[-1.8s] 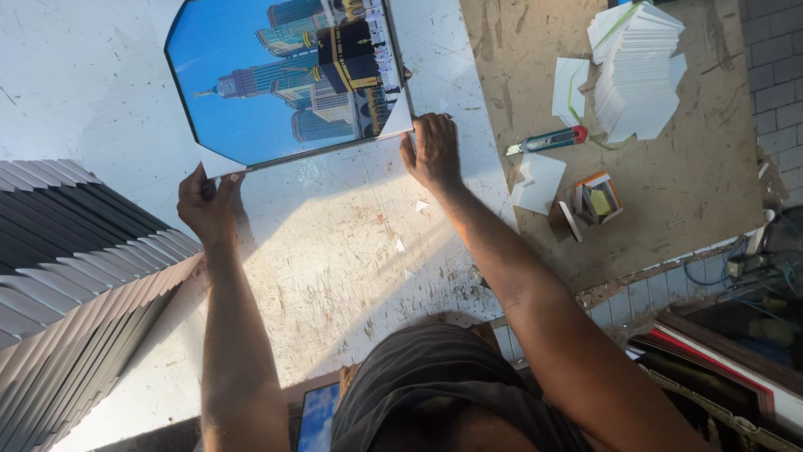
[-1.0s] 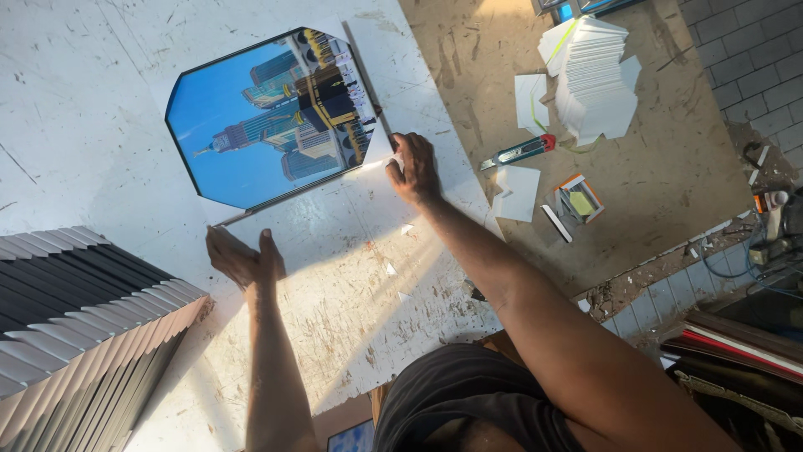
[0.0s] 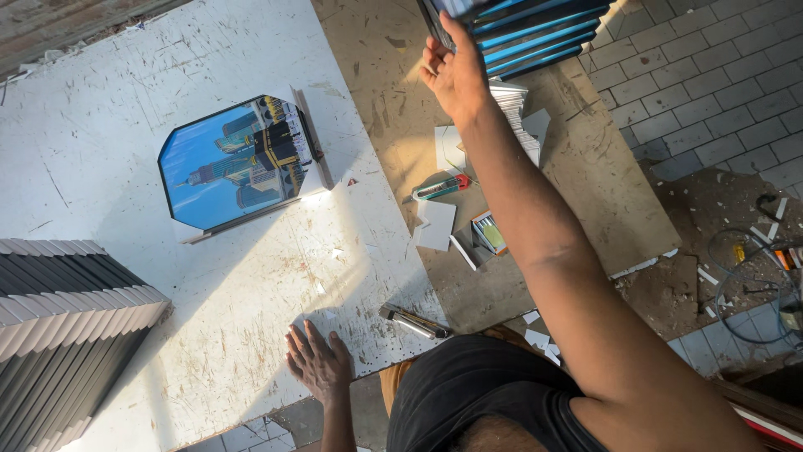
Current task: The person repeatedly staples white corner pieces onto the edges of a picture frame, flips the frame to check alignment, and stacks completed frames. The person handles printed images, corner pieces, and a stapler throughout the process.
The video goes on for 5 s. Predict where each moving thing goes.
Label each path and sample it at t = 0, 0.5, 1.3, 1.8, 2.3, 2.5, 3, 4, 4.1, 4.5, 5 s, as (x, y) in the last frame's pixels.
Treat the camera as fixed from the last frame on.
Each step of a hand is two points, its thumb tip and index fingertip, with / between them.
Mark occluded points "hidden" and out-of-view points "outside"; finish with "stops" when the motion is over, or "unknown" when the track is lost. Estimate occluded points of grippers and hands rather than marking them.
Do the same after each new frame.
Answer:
framed green-domed mosque picture: (462, 6) (433, 127) (255, 401) (261, 399) outside (193, 451) outside (232, 415) (228, 403) (243, 372) (278, 318)
metal stapler: (415, 323) (415, 323) (415, 323) (415, 323) (415, 323) (415, 323) (415, 323) (405, 303) (404, 301) (400, 294) (405, 306)
white cardboard corner piece: hidden hidden (419, 206) (426, 211) (331, 345) (305, 371) (289, 394) (319, 402) (265, 390) (330, 349) hidden
left hand: (332, 334)/(303, 321) (314, 325)/(289, 317) outside (219, 441)/(194, 422) (280, 423)/(230, 395) (282, 432)/(231, 395) (268, 421)/(221, 440) (311, 431)/(286, 397) (266, 411)/(245, 385) (335, 374)/(323, 360) (389, 313)/(381, 309)
right hand: (446, 17)/(437, 30) (474, 187)/(475, 177) (408, 250)/(424, 226) (433, 209)/(438, 208) (355, 371)/(357, 330) (327, 373)/(331, 350) (328, 372)/(330, 354) (303, 374)/(334, 388) (306, 322)/(331, 326) (408, 304)/(424, 276) (419, 309)/(438, 290)

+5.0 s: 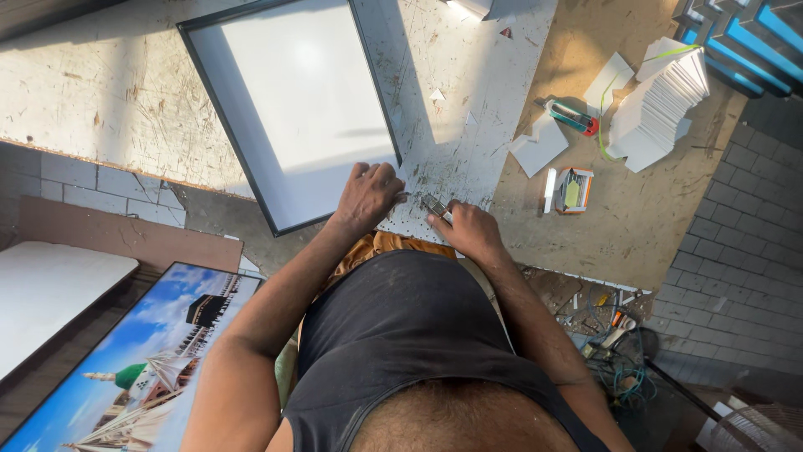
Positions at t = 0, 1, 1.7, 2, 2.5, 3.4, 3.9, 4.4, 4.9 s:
framed green-domed mosque picture: (291, 107) (297, 114) (296, 106) (304, 110) (303, 254) (248, 241) (267, 245) (301, 210) (286, 147)
metal stapler: (438, 210) (423, 208) (463, 230) (457, 241) (457, 241) (457, 241) (457, 241) (450, 224) (444, 206)
white cardboard corner piece: hidden hidden (402, 185) (437, 175) (491, 241) hidden hidden hidden (399, 46)
white cardboard corner piece: hidden hidden hidden (551, 147) (575, 146) (441, 240) (422, 262) (449, 270) (415, 174)
left hand: (401, 200)/(397, 190) (409, 206)/(397, 198) (282, 225)/(283, 220) (276, 238)/(276, 226) (281, 276)/(268, 254) (399, 258)/(362, 235) (401, 293)/(378, 270) (426, 289)/(444, 248) (413, 202)/(403, 184)
right hand: (430, 219)/(454, 217) (409, 214)/(432, 212) (463, 203)/(485, 204) (525, 178)/(540, 169) (592, 159)/(594, 158) (469, 243)/(489, 223) (447, 273)/(461, 246) (440, 220)/(436, 243) (430, 211)/(455, 199)

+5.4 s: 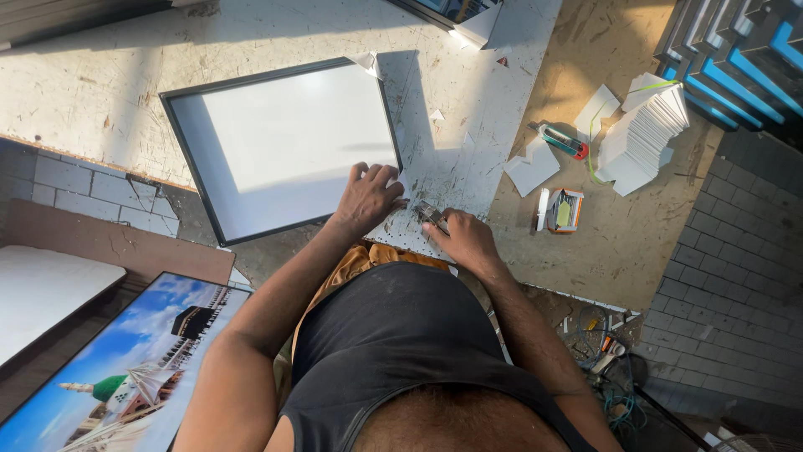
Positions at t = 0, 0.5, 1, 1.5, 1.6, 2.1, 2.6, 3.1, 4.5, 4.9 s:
framed green-domed mosque picture: (286, 148) (285, 153) (290, 158) (268, 158) (270, 156) (295, 235) (247, 210) (254, 207) (327, 154) (277, 138)
metal stapler: (434, 220) (416, 214) (420, 225) (442, 242) (442, 242) (442, 242) (442, 242) (442, 242) hidden (407, 199)
white cardboard corner piece: (366, 63) (368, 69) (372, 76) (359, 73) (362, 69) hidden hidden hidden hidden (165, 81)
white cardboard corner piece: hidden hidden hidden (386, 200) (393, 197) (455, 198) hidden hidden hidden (290, 14)
white cardboard corner piece: hidden hidden hidden (533, 170) (533, 170) (542, 174) (530, 167) (369, 183) (278, 136) (380, 182)
left hand: (402, 206)/(395, 198) (405, 215)/(397, 203) (397, 221)/(392, 197) (210, 242)/(211, 242) (214, 241)/(213, 241) (247, 283)/(235, 257) (352, 217)/(328, 155) (353, 203)/(316, 146) (259, 154)/(232, 124) (379, 193)/(374, 184)
right hand: (426, 229)/(448, 229) (411, 223)/(432, 224) (413, 229)/(433, 230) (495, 198)/(521, 191) (503, 200)/(524, 190) (549, 186)/(551, 185) (556, 219)/(562, 197) (409, 192)/(431, 178) (413, 145)/(420, 148) (407, 214)/(423, 209)

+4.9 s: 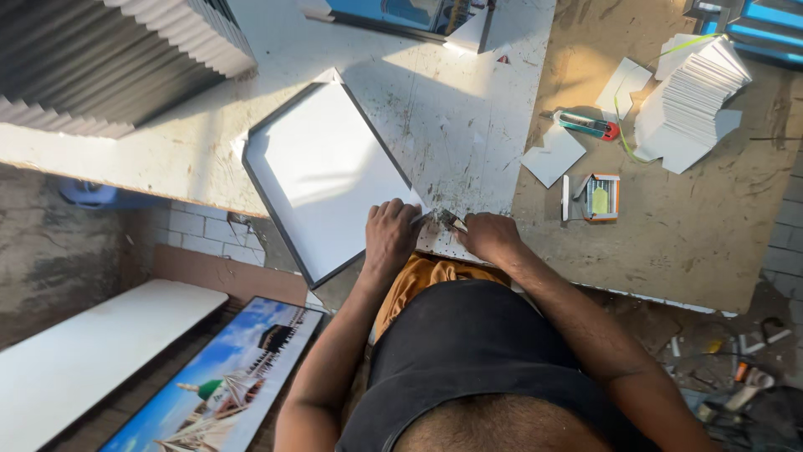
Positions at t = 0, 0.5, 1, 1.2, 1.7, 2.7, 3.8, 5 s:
framed green-domed mosque picture: (326, 180) (328, 178) (330, 177) (330, 176) (330, 167) (381, 249) (313, 269) (423, 216)
metal stapler: (453, 222) (455, 230) (449, 229) (450, 228) (475, 234) (498, 242) stops
white cardboard corner piece: (238, 147) (241, 147) (240, 143) (241, 142) (243, 133) hidden (199, 299) (296, 235)
white cardboard corner piece: (329, 77) (334, 82) (340, 78) (338, 77) (339, 63) hidden hidden hidden
white cardboard corner piece: (420, 208) hidden hidden hidden (426, 204) (519, 209) hidden hidden
white cardboard corner piece: hidden hidden hidden hidden hidden (586, 143) (427, 245) (448, 209)
left hand: (421, 219)/(415, 211) (433, 229)/(421, 222) (437, 232)/(425, 224) (437, 230)/(424, 223) (414, 234)/(399, 211) (330, 276)/(301, 259) (417, 263)/(367, 265) (441, 224)/(438, 201)
right hand: (456, 237)/(473, 230) (451, 239)/(473, 234) (442, 239)/(463, 235) (445, 235)/(462, 235) (466, 247)/(497, 241) (605, 148)/(607, 149) (475, 238)/(487, 225) (518, 153)/(515, 173)

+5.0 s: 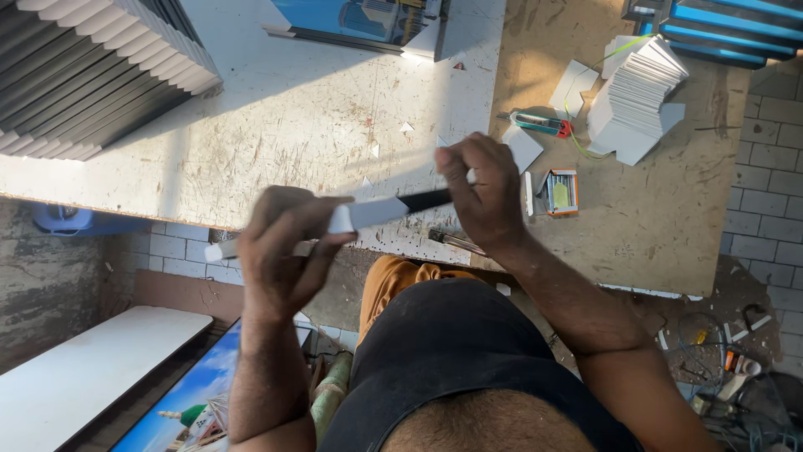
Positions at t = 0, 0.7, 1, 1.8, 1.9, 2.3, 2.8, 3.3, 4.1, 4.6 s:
framed green-domed mosque picture: (345, 223) (294, 212) (298, 216) (297, 214) (297, 216) (303, 216) (291, 210) (282, 248) (337, 87) outside
metal stapler: (457, 241) (437, 246) (439, 242) (422, 236) (420, 235) (423, 234) (472, 243) (485, 237) (512, 224) (512, 224)
white cardboard corner piece: (220, 251) (257, 294) (259, 298) (257, 298) (257, 300) (261, 299) (247, 295) (150, 280) outside outside
white cardboard corner piece: hidden (199, 207) (206, 206) (198, 203) (198, 205) (206, 206) (193, 199) (212, 174) (246, 130) (256, 23)
white cardboard corner piece: hidden (332, 125) (342, 130) (345, 124) (344, 126) (347, 129) (331, 123) (360, 137) (414, 164) (413, 70)
white cardboard corner piece: (368, 215) (392, 214) hidden hidden hidden hidden (388, 220) (401, 218) (431, 37) outside
left hand: (365, 229)/(355, 208) (400, 230)/(393, 223) (405, 238)/(396, 230) (409, 240)/(401, 228) (410, 238)/(401, 226) (412, 239)/(406, 211) (363, 252)/(351, 242) (340, 250)/(319, 231) (241, 96)/(253, 104) (283, 27)/(253, 7)
right hand: (437, 159)/(443, 179) (432, 255)/(453, 248) (432, 251)/(455, 250) (414, 247)/(435, 243) (414, 246)/(433, 243) (419, 245)/(437, 243) (459, 253)/(487, 247) (425, 245)/(446, 206) (420, 117)/(423, 116) (405, 30)/(431, 29)

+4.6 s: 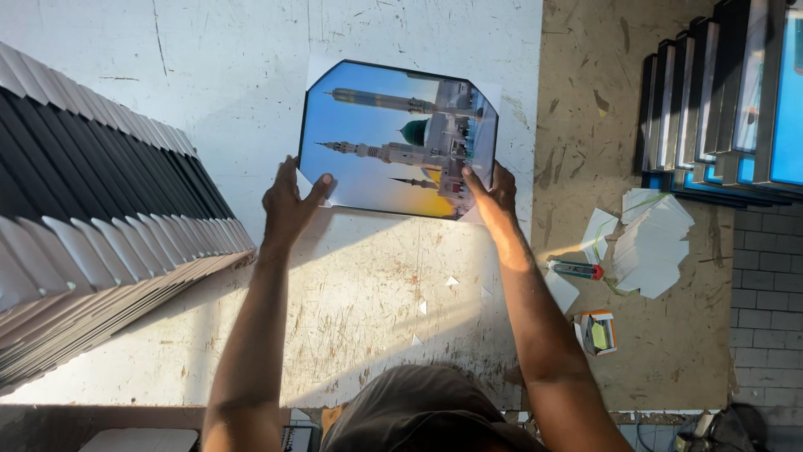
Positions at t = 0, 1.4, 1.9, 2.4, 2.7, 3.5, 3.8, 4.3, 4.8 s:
framed green-domed mosque picture: (398, 141) (432, 115) stops
framed Kaaba and clock tower picture: (788, 100) (788, 100) (788, 100) (725, 185) (567, 240) (453, 394) (478, 429) (447, 432) (449, 440)
white cardboard corner piece: (321, 69) (358, 13) (358, 13) (358, 13) (358, 13) (358, 13) hidden hidden hidden
white cardboard corner piece: (309, 192) (315, 141) (315, 141) (315, 141) (315, 141) (315, 141) (315, 141) hidden hidden
white cardboard corner piece: (473, 213) (497, 168) stops
white cardboard corner piece: (489, 93) (520, 37) (520, 37) (520, 37) (520, 37) (520, 37) hidden hidden hidden
white cardboard corner piece: hidden hidden hidden hidden hidden (554, 226) (574, 260) outside outside
left hand: (332, 182)/(291, 158) (388, 299)/(364, 270) (418, 339)/(392, 317) (419, 340)/(392, 320) (436, 327)/(411, 294) outside outside outside outside
right hand: (461, 174)/(480, 160) (460, 228)/(486, 202) outside/(791, 128) (793, 296)/(763, 265) (677, 328)/(667, 314) (533, 257)/(545, 249) (591, 263)/(590, 258) outside outside

